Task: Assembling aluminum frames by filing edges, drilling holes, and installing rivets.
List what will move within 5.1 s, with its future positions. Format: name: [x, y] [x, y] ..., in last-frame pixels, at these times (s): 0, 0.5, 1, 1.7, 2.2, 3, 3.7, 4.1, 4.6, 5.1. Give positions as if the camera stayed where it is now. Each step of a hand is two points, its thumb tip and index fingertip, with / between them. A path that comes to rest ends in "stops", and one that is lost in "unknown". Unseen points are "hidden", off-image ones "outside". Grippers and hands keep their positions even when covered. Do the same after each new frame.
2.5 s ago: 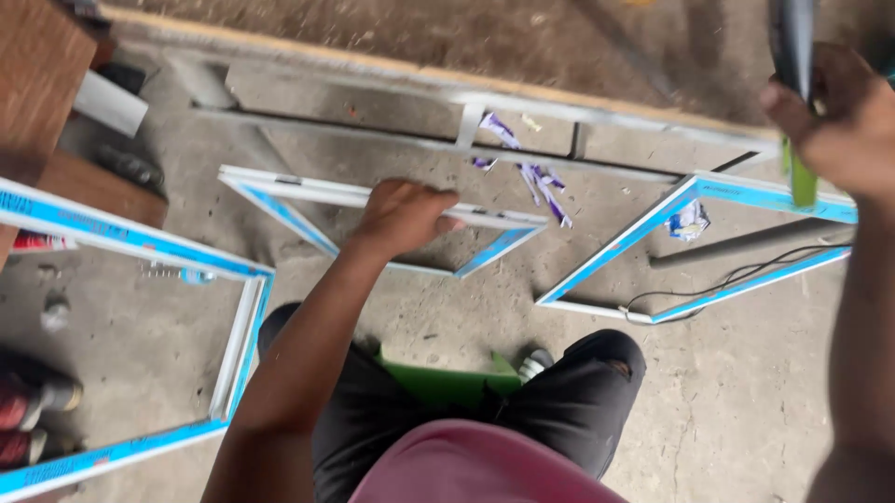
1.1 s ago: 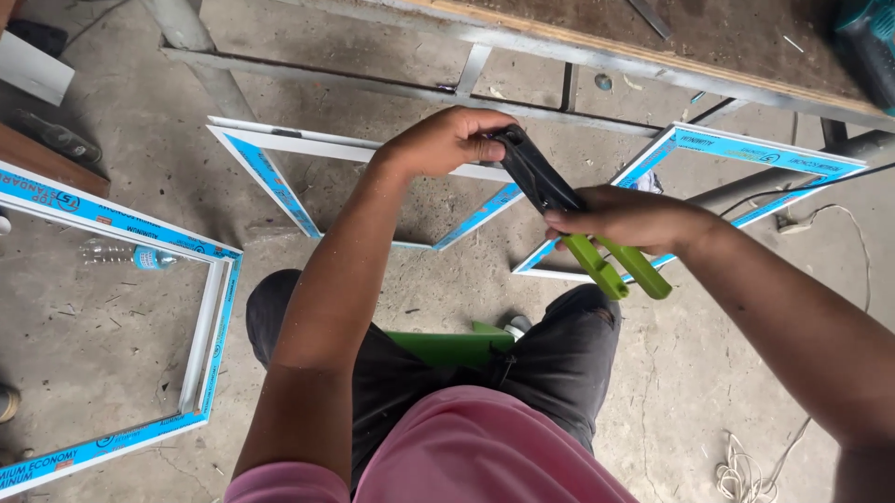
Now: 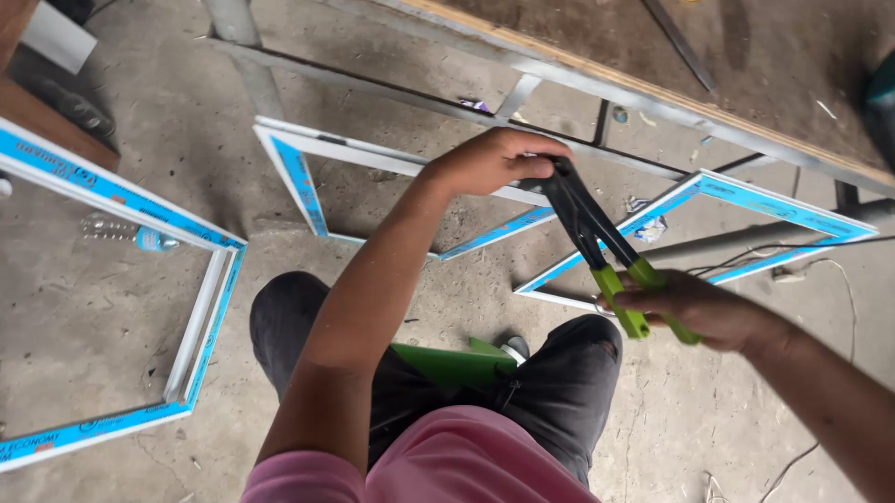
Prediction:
white aluminum frame with blue film on one side: [392, 196] [398, 199] [398, 199] [402, 200] [408, 195] [409, 198] [409, 168] stops
black hand riveter with green handles: [608, 249] [615, 247] [626, 238] [637, 233] [601, 234] [656, 239] [536, 257] [471, 267] [438, 279] [456, 254]
left hand: [548, 167]/[569, 156] [550, 164]/[571, 158] [548, 160]/[568, 151] [547, 159]/[566, 141] [543, 151]/[560, 133] [545, 154]/[555, 130] [568, 287]/[574, 244] [467, 319]/[455, 321] [439, 323]/[417, 336] [455, 301]/[439, 312]
right hand: [616, 299]/[608, 296] [646, 282]/[616, 260] [650, 254]/[638, 254] [654, 249]/[642, 253] [592, 262]/[603, 281] [629, 283]/[615, 284] unknown

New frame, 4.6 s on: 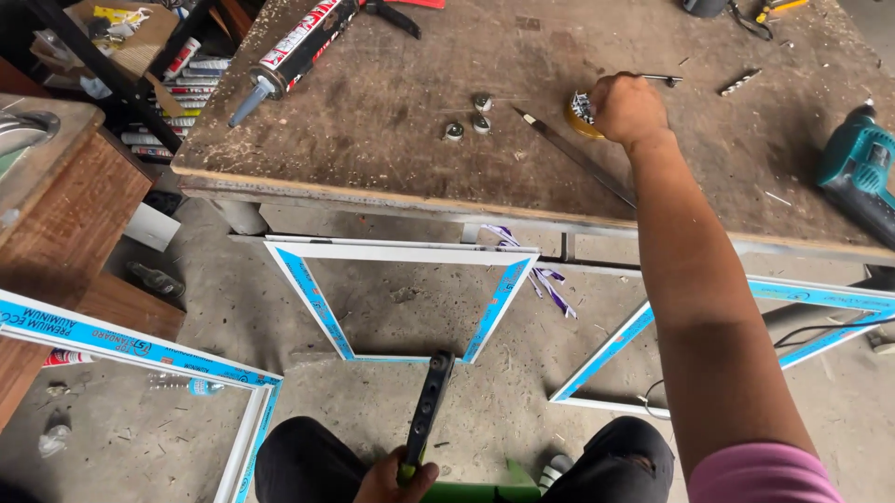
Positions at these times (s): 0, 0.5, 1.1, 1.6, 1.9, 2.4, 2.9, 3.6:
white aluminum frame with blue film on one side: [403, 302] [403, 302] [403, 302] [403, 302] [403, 302] [403, 302] [403, 302] [426, 356]
black hand riveter with green handles: [425, 415] [431, 393] [485, 416] [489, 434] [486, 439] [491, 438] [711, 352] [731, 194]
small blind rivet: hidden [622, 97] [559, 310] [560, 334] [563, 347] [583, 335] hidden hidden
left hand: [435, 461]/[416, 477] [442, 438]/[428, 450] [491, 444]/[478, 461] [496, 465]/[483, 480] [494, 471]/[481, 485] [491, 480]/[484, 489] [376, 283]/[398, 280] [383, 308]/[408, 312]
right hand: [606, 110]/[589, 106] [627, 121]/[640, 118] [554, 319]/[564, 291] [556, 335]/[565, 312] [555, 354]/[555, 337] [519, 415]/[502, 390] [686, 344]/[657, 342] [607, 292]/[607, 266]

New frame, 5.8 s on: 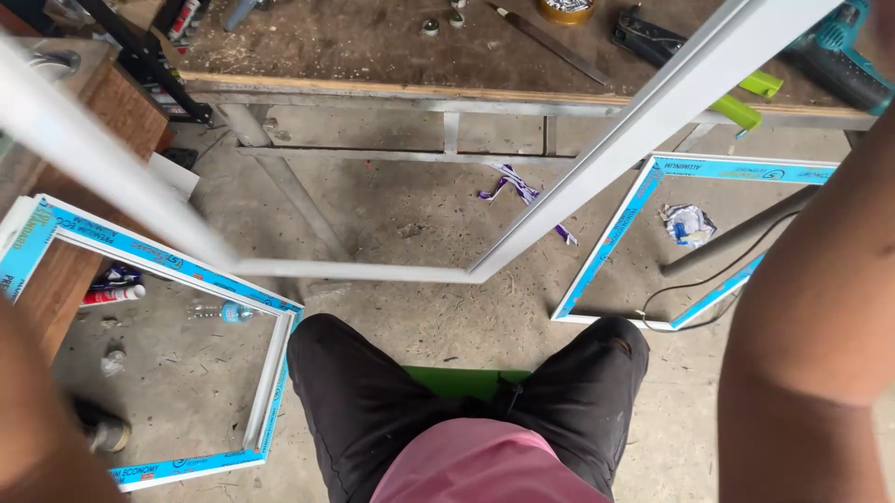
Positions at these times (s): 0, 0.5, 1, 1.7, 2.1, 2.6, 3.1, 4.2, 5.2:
white aluminum frame with blue film on one side: hidden [424, 201] [421, 209] [424, 223] [418, 227] [415, 223] [420, 223] [425, 234] [426, 233]
flat metal file: [550, 45] [550, 45] [550, 45] [591, 60] [545, 133] [542, 145] [534, 171] [538, 182] [545, 179]

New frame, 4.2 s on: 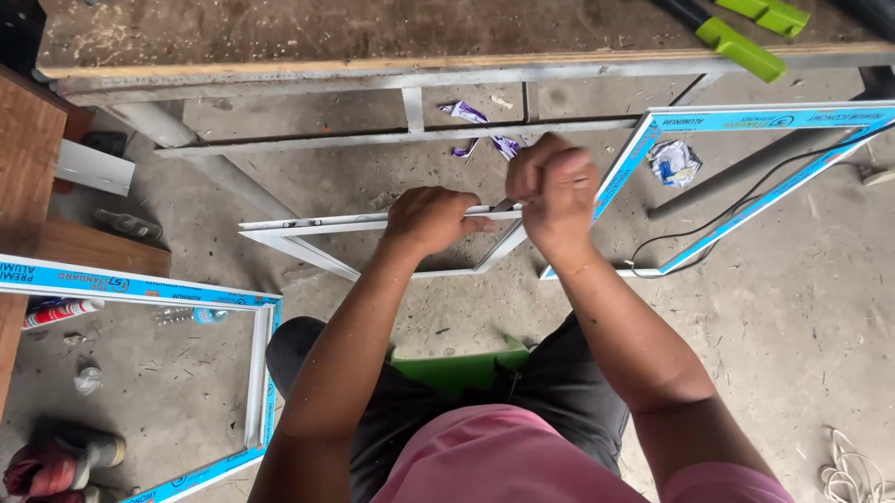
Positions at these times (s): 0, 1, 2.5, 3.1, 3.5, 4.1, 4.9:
right hand: [584, 148]/[531, 189] [606, 143]/[547, 186] [567, 135]/[517, 187] [570, 165]/[520, 213] [549, 173]/[512, 217] [582, 155]/[530, 209] [582, 161]/[534, 210]

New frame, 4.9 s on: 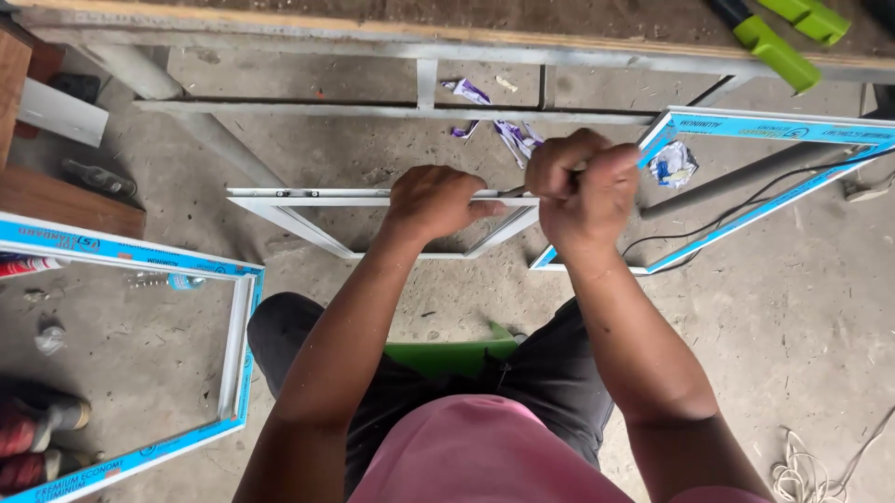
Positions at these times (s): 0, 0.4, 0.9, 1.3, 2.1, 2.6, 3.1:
flat metal file: [562, 176] hidden hidden hidden [559, 180] [660, 133] [614, 148]
left hand: [503, 201]/[480, 205] [503, 201]/[479, 209] [495, 206]/[476, 208] [466, 202]/[449, 196] [499, 206]/[477, 204] [502, 215]/[462, 210] [504, 219]/[466, 211]
right hand: [615, 153]/[551, 201] [596, 162]/[539, 205] [577, 157]/[546, 179] [526, 165]/[501, 180] [606, 151]/[538, 195] [788, 121]/[690, 126] [652, 133]/[621, 135]

